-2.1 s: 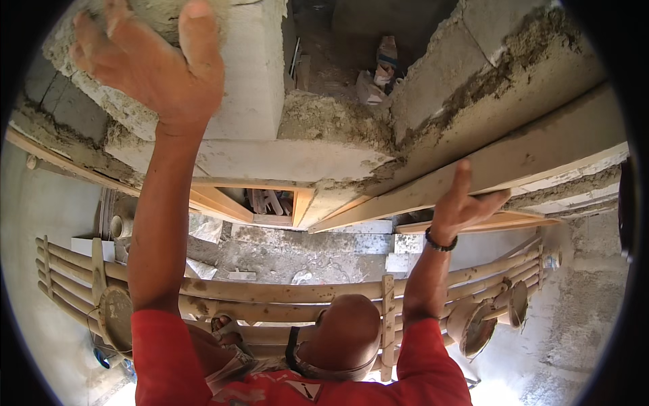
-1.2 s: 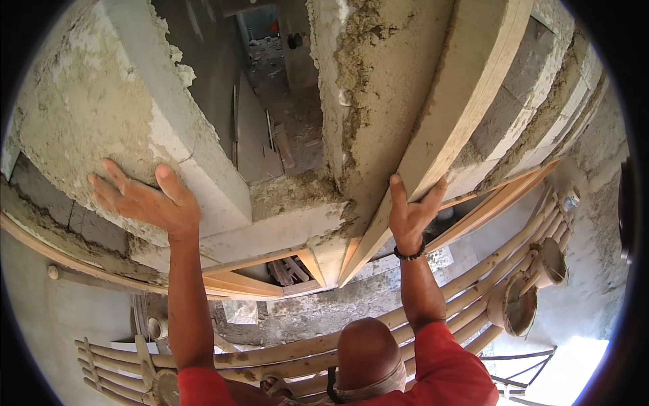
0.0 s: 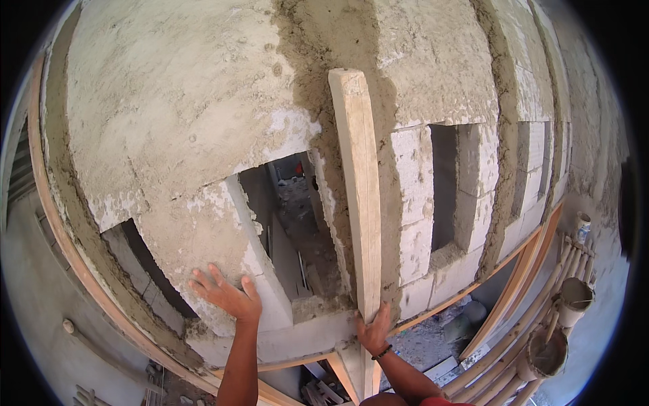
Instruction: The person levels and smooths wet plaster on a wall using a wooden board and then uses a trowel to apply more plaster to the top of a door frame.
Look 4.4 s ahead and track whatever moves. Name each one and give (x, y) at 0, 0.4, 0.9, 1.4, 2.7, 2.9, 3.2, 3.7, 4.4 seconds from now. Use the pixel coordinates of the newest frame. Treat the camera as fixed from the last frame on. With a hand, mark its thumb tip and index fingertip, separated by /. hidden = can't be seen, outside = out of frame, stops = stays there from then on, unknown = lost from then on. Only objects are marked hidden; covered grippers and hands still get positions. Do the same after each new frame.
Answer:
long wooden board: (368, 254) (397, 231) (393, 290) (408, 282) (399, 223) (394, 245) (399, 234) (401, 215) (400, 194)
right hand: (357, 315)/(378, 299) (380, 271)/(403, 254) (366, 318)/(392, 304) (389, 289)/(416, 275) (377, 269)/(398, 254) (373, 299)/(395, 284) (378, 279)/(401, 264) (383, 259)/(403, 242) (383, 236)/(403, 212)

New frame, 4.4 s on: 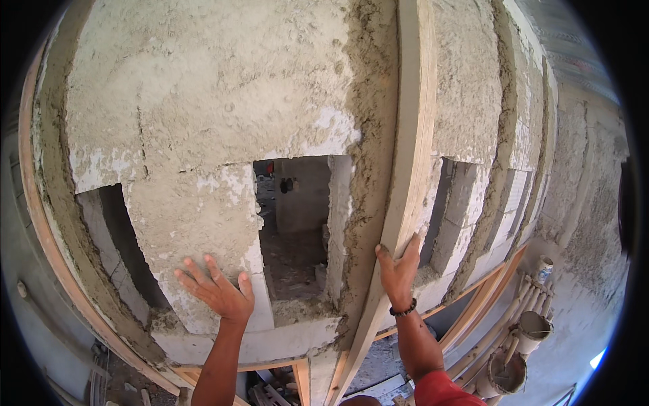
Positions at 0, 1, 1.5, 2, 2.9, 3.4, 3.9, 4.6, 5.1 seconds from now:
long wooden board: (404, 213) (375, 244) (411, 206) (370, 256) (382, 282) (372, 312) (366, 278) (410, 228) (349, 254)
right hand: (381, 249)/(403, 230) (357, 286)/(377, 274) (392, 236)/(413, 221) (355, 297)/(375, 286) (358, 291)/(390, 278) (349, 322)/(377, 311) (341, 332)/(362, 320) (384, 254)/(406, 237) (348, 304)/(368, 293)

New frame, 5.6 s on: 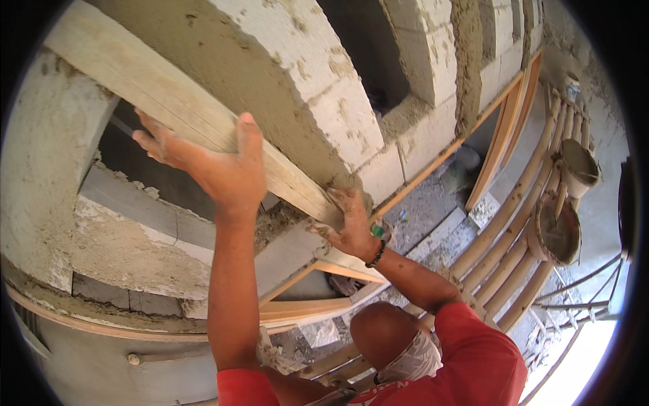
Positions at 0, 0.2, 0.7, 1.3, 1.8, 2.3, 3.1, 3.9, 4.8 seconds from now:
long wooden board: (274, 171) (294, 189) (308, 208) (323, 226) (323, 239) (284, 193) (322, 127) (351, 137) (317, 90)
left hand: (241, 118)/(155, 110) (235, 108)/(154, 113) (213, 109)/(155, 111) (214, 133)/(156, 145) (267, 174)/(208, 176) (262, 150)/(177, 154) (305, 187)/(237, 174) (365, 228)/(370, 225) (364, 209)/(346, 203)
right hand: (320, 225)/(334, 190) (372, 232)/(379, 223) (373, 235)/(364, 241) (370, 242)/(364, 245) (368, 249)/(362, 250) (356, 249)/(362, 240) (336, 205)/(353, 181) (340, 210)/(359, 188) (297, 152)/(319, 117)

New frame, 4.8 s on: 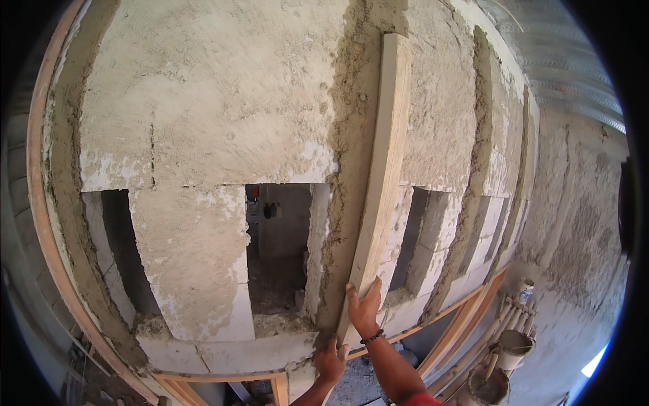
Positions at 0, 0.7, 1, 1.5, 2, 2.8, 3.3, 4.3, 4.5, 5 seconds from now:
long wooden board: (368, 259) (380, 224) (381, 246) (381, 284) (376, 289) (387, 298) (371, 284) (378, 224) (392, 186) (377, 224)
left hand: (348, 344)/(336, 337) (360, 322)/(347, 311) (341, 361)/(331, 355) (333, 365)/(344, 357) (330, 370)/(340, 361) (331, 379)/(338, 377) (323, 378)/(328, 373) (332, 353)/(339, 346) (343, 335)/(349, 326) (331, 351)/(336, 345)
right hand: (349, 285)/(369, 273) (363, 243)/(381, 233) (360, 259)/(381, 247) (369, 248)/(383, 243) (367, 251)/(376, 251) (359, 299)/(379, 291) (340, 312)/(362, 302) (357, 242)/(376, 232) (371, 202)/(388, 193) (354, 244)/(372, 236)

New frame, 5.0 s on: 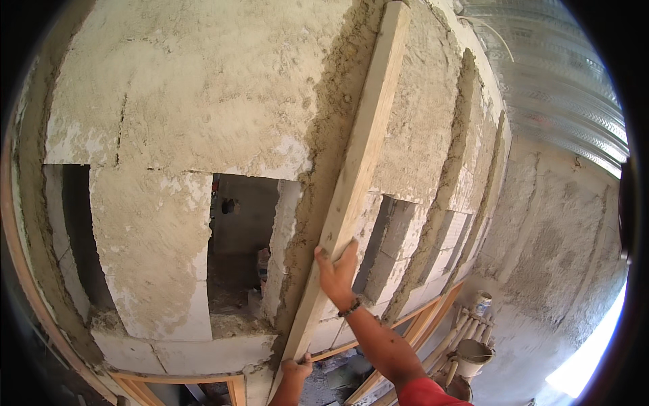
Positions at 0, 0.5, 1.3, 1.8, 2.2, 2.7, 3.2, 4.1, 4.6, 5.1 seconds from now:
long wooden board: (341, 228) (337, 241) (316, 243) (362, 204) (354, 224) (339, 282) (337, 283) (337, 270) (328, 305) (339, 283)
left hand: (288, 355)/(293, 348) (282, 358)/(289, 351) (277, 365)/(282, 358) (306, 341)/(311, 335) (318, 350)/(311, 346) (297, 352)/(318, 345) (292, 354)/(312, 348) (289, 361)/(297, 358) (279, 370)/(294, 366) (285, 370)/(287, 364)
right hand: (319, 247)/(338, 240) (312, 258)/(331, 252) (299, 267)/(319, 260) (342, 221)/(359, 212) (329, 238)/(351, 227) (349, 218)/(353, 216) (353, 220)/(358, 207) (307, 300)/(329, 294) (314, 283)/(330, 276) (305, 299)/(331, 286)

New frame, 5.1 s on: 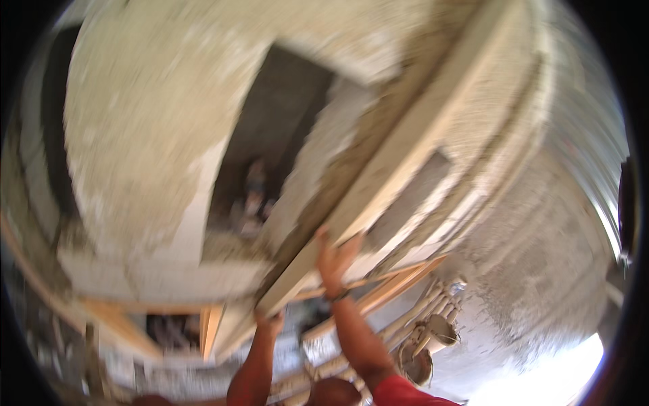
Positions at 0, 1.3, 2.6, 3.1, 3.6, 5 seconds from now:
long wooden board: (350, 218) (401, 138) (360, 158) (362, 157) (415, 113) (387, 189)
left hand: (265, 300)/(268, 294) (281, 270)/(295, 266) (268, 281)/(275, 278) (263, 283)/(275, 278) (296, 256)/(308, 250) (319, 248)/(344, 244)
right hand: (320, 230)/(350, 221) (390, 145)/(408, 147) (347, 177)/(371, 174) (344, 179)/(368, 175) (410, 118)/(427, 122) unknown

